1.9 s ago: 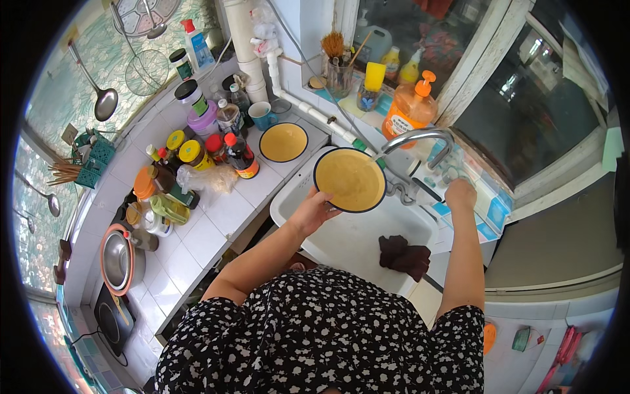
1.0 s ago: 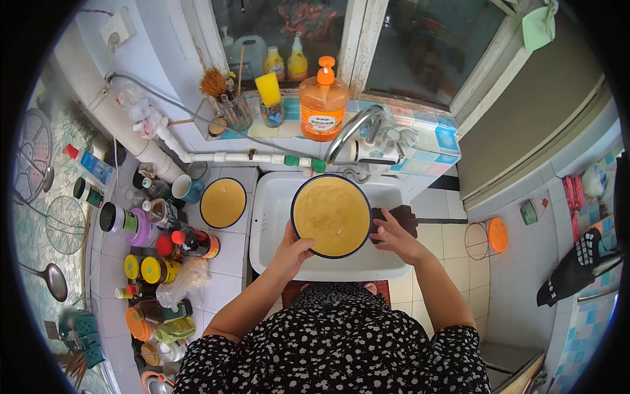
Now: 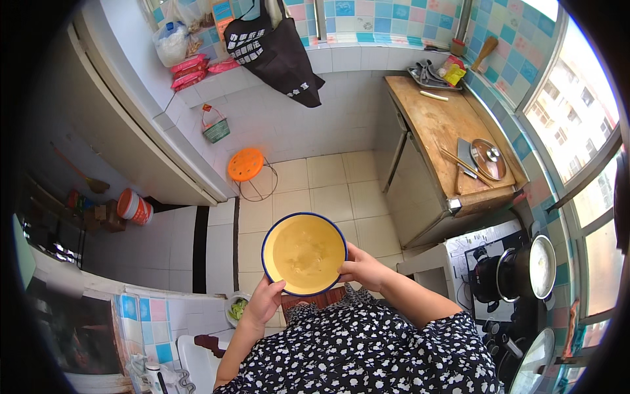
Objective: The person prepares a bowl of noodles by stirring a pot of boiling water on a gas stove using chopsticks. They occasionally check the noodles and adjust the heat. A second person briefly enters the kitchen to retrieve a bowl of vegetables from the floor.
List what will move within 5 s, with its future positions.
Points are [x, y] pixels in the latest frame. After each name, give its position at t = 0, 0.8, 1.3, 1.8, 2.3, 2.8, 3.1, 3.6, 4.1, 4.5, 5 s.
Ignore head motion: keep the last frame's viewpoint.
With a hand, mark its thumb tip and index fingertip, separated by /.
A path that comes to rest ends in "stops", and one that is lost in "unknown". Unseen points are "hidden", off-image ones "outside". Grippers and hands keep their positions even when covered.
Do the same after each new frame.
yellow enamel bowl with blue rim: [304, 253] [406, 153] [435, 123] [439, 123] [440, 122] [447, 111] stops
pair of long wooden chopsticks: [465, 165] [465, 165] [465, 165] [466, 170] [465, 174] [475, 152] [475, 203] [492, 199] [482, 218] [462, 226] [467, 231]
left hand: [283, 282]/[285, 263] [380, 149]/[387, 145] [420, 119]/[423, 118] [425, 116]/[428, 116] [426, 106]/[427, 107] [452, 137]/[475, 128] [459, 180]/[473, 189] [489, 194]/[486, 199] [485, 201]/[481, 207] [465, 204]/[461, 210] [463, 197]/[458, 209]
right hand: [338, 269]/[330, 244] [432, 174]/[433, 170] [459, 164]/[461, 151] [456, 166]/[458, 162] [451, 169]/[452, 168] [465, 146]/[471, 142] [465, 194]/[470, 193] [478, 279]/[485, 282] [487, 328]/[498, 330] stops

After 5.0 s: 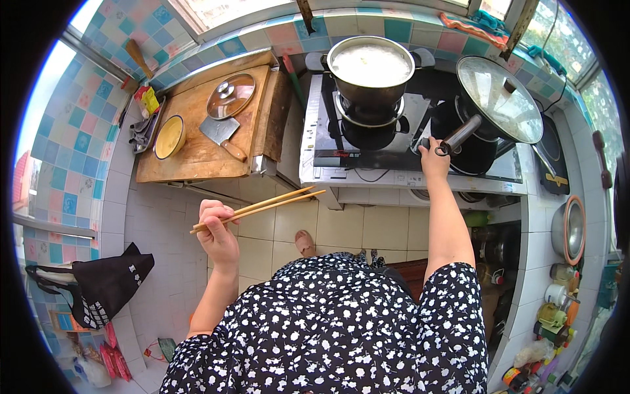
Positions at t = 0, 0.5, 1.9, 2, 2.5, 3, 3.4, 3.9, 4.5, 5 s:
pair of long wooden chopsticks: [259, 208] [256, 200] [263, 191] [265, 182] [295, 73] [334, 51] [333, 54] [352, 49] [322, 39] outside
left hand: [208, 220]/[229, 215] [202, 218]/[224, 213] [204, 213]/[222, 205] [205, 206]/[224, 199] [256, 67]/[269, 65] [335, 44]/[333, 47] [325, 40]/[331, 47] [343, 34]/[348, 41] [288, 35]/[306, 33] [270, 391]/outside
right hand: [421, 148]/[430, 138] [421, 147]/[430, 138] [421, 147]/[431, 137] [422, 148]/[433, 136] [414, 188]/[414, 178] [405, 204]/[408, 194] [386, 203]/[392, 192] [368, 209]/[375, 199] [324, 295]/[327, 279] outside

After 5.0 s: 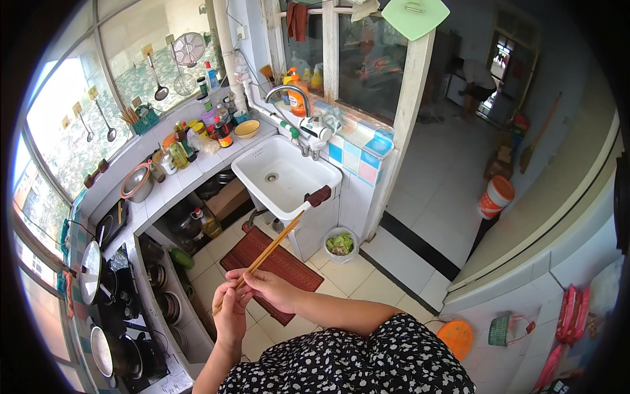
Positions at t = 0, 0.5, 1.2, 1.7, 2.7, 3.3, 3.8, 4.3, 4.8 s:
pair of long wooden chopsticks: [261, 259] [311, 246] [456, 135] [447, 208] [446, 241] [473, 112] [431, 230] [319, 311] outside
left hand: [228, 290]/[233, 281] [287, 303]/[297, 304] [325, 305]/[332, 303] [435, 252]/[434, 256] [436, 265]/[434, 248] [419, 255]/[415, 237] [425, 256]/[417, 242] [336, 333]/[329, 325] outside
right hand: [247, 272]/[230, 274] [290, 290]/[279, 289] [452, 151]/[446, 151] [441, 230]/[434, 233] [439, 245]/[433, 250] [472, 113]/[471, 116] [426, 237]/[420, 241] [324, 319]/[313, 321] outside

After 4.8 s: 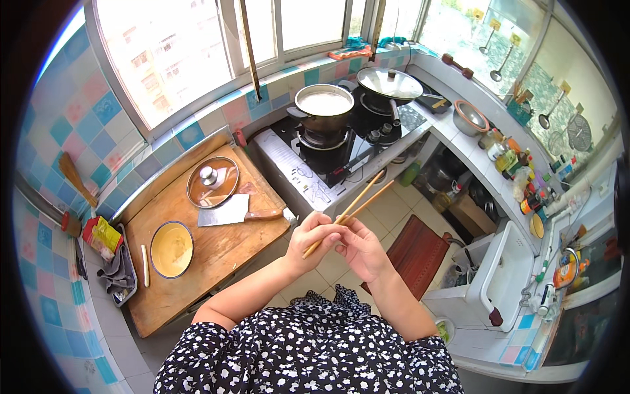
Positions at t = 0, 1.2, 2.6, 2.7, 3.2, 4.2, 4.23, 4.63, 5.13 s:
pair of long wooden chopsticks: [346, 215] [313, 133] [305, 136] [305, 135] [304, 125] [288, 103] [289, 103] [286, 107] [315, 93]
black stove control knob: [374, 136] [367, 141] [367, 144] [367, 144] [371, 139] [373, 123] stops
left hand: [337, 234]/[342, 228] [296, 151]/[298, 144] [287, 155]/[289, 147] [287, 155]/[290, 147] [286, 133]/[291, 133] [291, 97]/[289, 102] [290, 96]/[289, 102] [276, 97]/[281, 103] [311, 86]/[310, 91]
right hand: [348, 229]/[340, 219] [367, 142]/[366, 136] [367, 143]/[369, 139] [367, 142]/[369, 138] [373, 149]/[370, 133] [379, 147]/[377, 138] [380, 147]/[377, 139] [381, 151]/[379, 143] [382, 153]/[380, 147]

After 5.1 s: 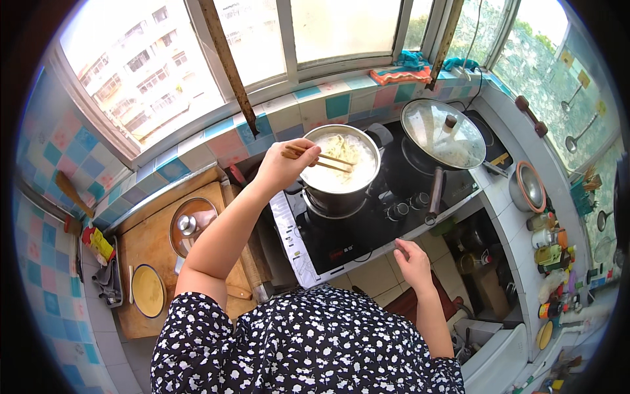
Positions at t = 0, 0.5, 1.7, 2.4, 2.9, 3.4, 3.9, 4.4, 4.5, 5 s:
pair of long wooden chopsticks: [318, 159] [278, 187] [268, 198] [297, 152] [289, 156] [299, 130] [304, 148] [295, 140] [290, 141] [299, 139]
left hand: [312, 147]/[313, 151] [246, 189]/[254, 187] [245, 199]/[255, 195] [297, 147]/[298, 143] [286, 142]/[291, 149] [293, 123]/[298, 126] [309, 133]/[305, 142] [296, 131]/[296, 129] [293, 133]/[293, 134] [292, 128]/[298, 133]
right hand: [397, 252]/[399, 240] [397, 213]/[404, 198] [398, 217]/[407, 202] [395, 242]/[397, 230] [399, 247]/[400, 236] [400, 248]/[402, 236] unknown

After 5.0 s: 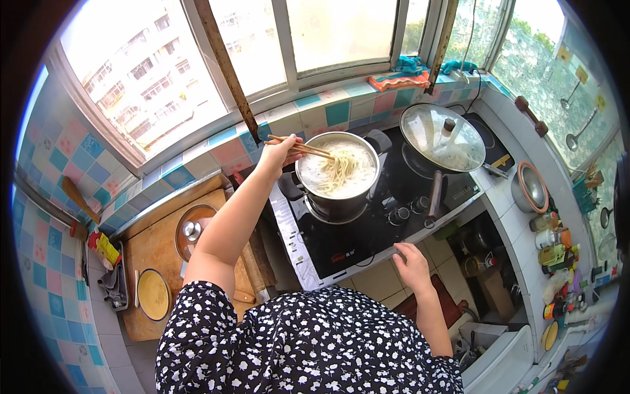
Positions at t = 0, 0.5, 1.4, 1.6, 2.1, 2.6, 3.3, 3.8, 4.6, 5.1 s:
pair of long wooden chopsticks: [300, 147] [271, 184] [272, 204] [271, 203] [274, 204] [332, 208] [375, 174] [369, 182] [296, 222] [282, 234]
left hand: [293, 136]/[299, 140] [232, 191]/[243, 188] [231, 217]/[241, 212] [232, 220]/[242, 214] [236, 222]/[248, 216] [331, 241]/[327, 234] [280, 270]/[268, 246] [275, 263]/[279, 255] [305, 239]/[314, 241] [295, 255]/[304, 254]
right hand: [396, 256]/[397, 245] [399, 225]/[408, 207] [398, 219]/[403, 207] [397, 219]/[403, 208] [398, 219]/[404, 208] [342, 245]/[334, 212] [390, 167]/[376, 166] [365, 186]/[371, 183] [396, 231]/[403, 211] [399, 217]/[401, 206]

